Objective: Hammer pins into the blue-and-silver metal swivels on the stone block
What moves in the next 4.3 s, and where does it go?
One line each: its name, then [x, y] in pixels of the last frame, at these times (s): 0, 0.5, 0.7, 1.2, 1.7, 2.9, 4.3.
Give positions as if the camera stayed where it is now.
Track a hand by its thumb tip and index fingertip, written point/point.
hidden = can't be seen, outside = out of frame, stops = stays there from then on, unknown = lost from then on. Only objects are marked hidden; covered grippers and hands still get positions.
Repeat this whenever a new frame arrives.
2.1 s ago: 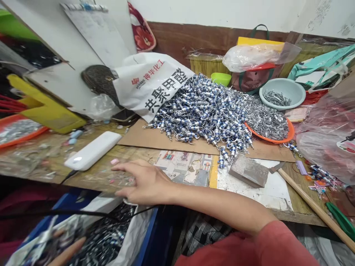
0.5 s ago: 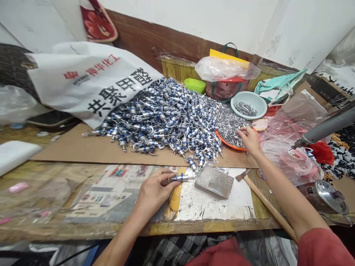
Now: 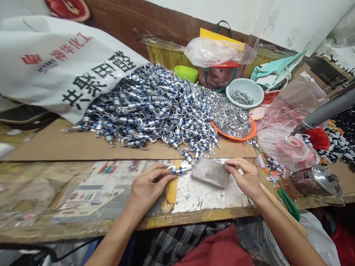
blue-and-silver metal swivels: [177, 171] [205, 180] [204, 179] [204, 183] [201, 191] [216, 189] [215, 189]
left hand: [173, 174]/[173, 176] [201, 184]/[203, 188] [204, 182]/[204, 185] [204, 187]/[206, 183] [199, 192]/[200, 194] [217, 189]/[199, 169] [217, 188]/[198, 168]
right hand: [228, 166]/[224, 164] [217, 179]/[206, 181] [214, 180]/[204, 184] [213, 184]/[206, 188] [214, 211]/[203, 209] [214, 152]/[211, 151] [218, 179]/[215, 169]

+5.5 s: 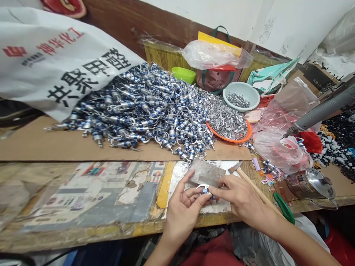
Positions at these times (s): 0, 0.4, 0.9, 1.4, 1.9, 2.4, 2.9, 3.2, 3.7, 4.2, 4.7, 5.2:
right hand: [223, 193]/[207, 192] [216, 189]/[205, 183] [220, 188]/[209, 190] [223, 196]/[216, 192] [218, 186]/[213, 189] [207, 184]/[202, 185] [218, 177]/[211, 181] [215, 186]/[208, 191] [213, 187]/[207, 194] [208, 184]/[199, 179] [248, 185]/[248, 175] [250, 199]/[235, 185]

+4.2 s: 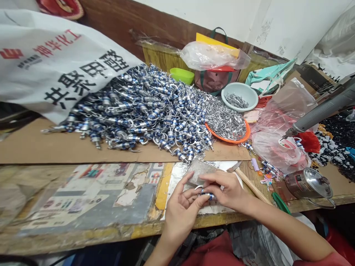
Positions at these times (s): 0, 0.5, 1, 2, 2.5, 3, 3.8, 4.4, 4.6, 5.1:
wooden-handled hammer: [260, 194] [258, 193] [252, 193] [259, 194] stops
blue-and-silver metal swivels: [207, 194] [210, 194] [209, 194] [207, 189] [206, 189] [201, 189] [197, 192] [202, 196] [201, 194] [206, 193]
left hand: [208, 193]/[192, 172] [209, 193]/[192, 172] [208, 193]/[189, 171] [201, 189]/[205, 189] [198, 191]/[203, 191] [198, 192]/[197, 179] [198, 195]/[203, 192] [197, 192]/[199, 197] [202, 197]/[198, 181] [207, 192]/[190, 171]
right hand: [206, 185]/[197, 179] [246, 185]/[247, 176] [249, 199]/[233, 186] [226, 135]/[225, 136] [227, 133]/[222, 131] [207, 176]/[203, 173] [212, 191]/[198, 194] [214, 200]/[204, 200] [209, 206]/[204, 201] [229, 142]/[225, 141]

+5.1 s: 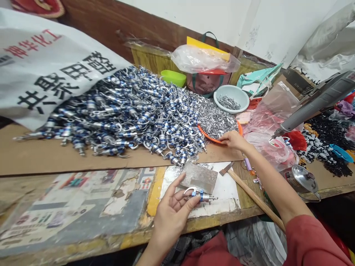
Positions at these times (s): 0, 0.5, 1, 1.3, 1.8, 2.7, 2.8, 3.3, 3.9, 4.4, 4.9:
wooden-handled hammer: [254, 197] [254, 197] [254, 197] [254, 197] [254, 197] [242, 199] [244, 198] [249, 194] stops
blue-and-silver metal swivels: [200, 195] [200, 195] [198, 196] [197, 195] [197, 194] [199, 195] [200, 193] [200, 191] [194, 187] [188, 190] [190, 195]
left hand: [200, 194]/[183, 174] [199, 194]/[183, 175] [198, 195]/[184, 175] [199, 194]/[184, 174] [199, 195]/[184, 175] [200, 194]/[184, 173] [200, 193]/[183, 173] [193, 193]/[193, 192] [186, 192]/[191, 190] [187, 194]/[188, 176] [185, 195]/[189, 196]
right hand: [222, 143]/[218, 142] [223, 138]/[223, 135] [203, 188]/[196, 186] [203, 188]/[195, 182] [201, 188]/[198, 182] [232, 198]/[214, 185] [232, 199]/[216, 186] [233, 157]/[229, 156] [224, 132]/[223, 133] [193, 190]/[190, 188] [202, 204]/[190, 203]

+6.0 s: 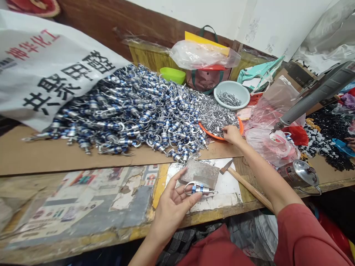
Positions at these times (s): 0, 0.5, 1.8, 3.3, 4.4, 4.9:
wooden-handled hammer: [252, 190] [252, 190] [252, 190] hidden [249, 187] [240, 190]
right hand: [225, 135]/[221, 132] [223, 132]/[221, 132] [219, 133]/[220, 130] [204, 181]/[200, 181] [241, 181]/[238, 174] [233, 189]/[214, 178]

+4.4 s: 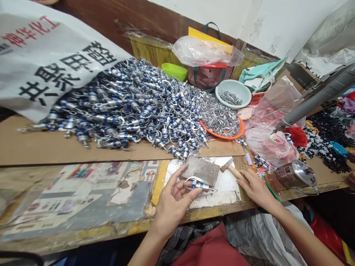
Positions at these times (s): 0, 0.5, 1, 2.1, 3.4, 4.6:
wooden-handled hammer: [248, 185] [243, 186] [247, 179] [254, 192] stops
blue-and-silver metal swivels: [199, 184] [199, 185] [63, 195] [37, 195] stops
blue-and-silver metal swivel: hidden hidden hidden [179, 174] [196, 176] [197, 184]
left hand: [202, 187]/[187, 166] [201, 187]/[185, 165] [95, 183]/[71, 171] [187, 175]/[182, 167] [195, 181]/[197, 175] [190, 186]/[195, 189]
right hand: [240, 180]/[237, 172] [233, 186]/[214, 175] [238, 175]/[236, 164] [220, 128]/[219, 127] [202, 173]/[196, 178] [209, 186]/[200, 188]

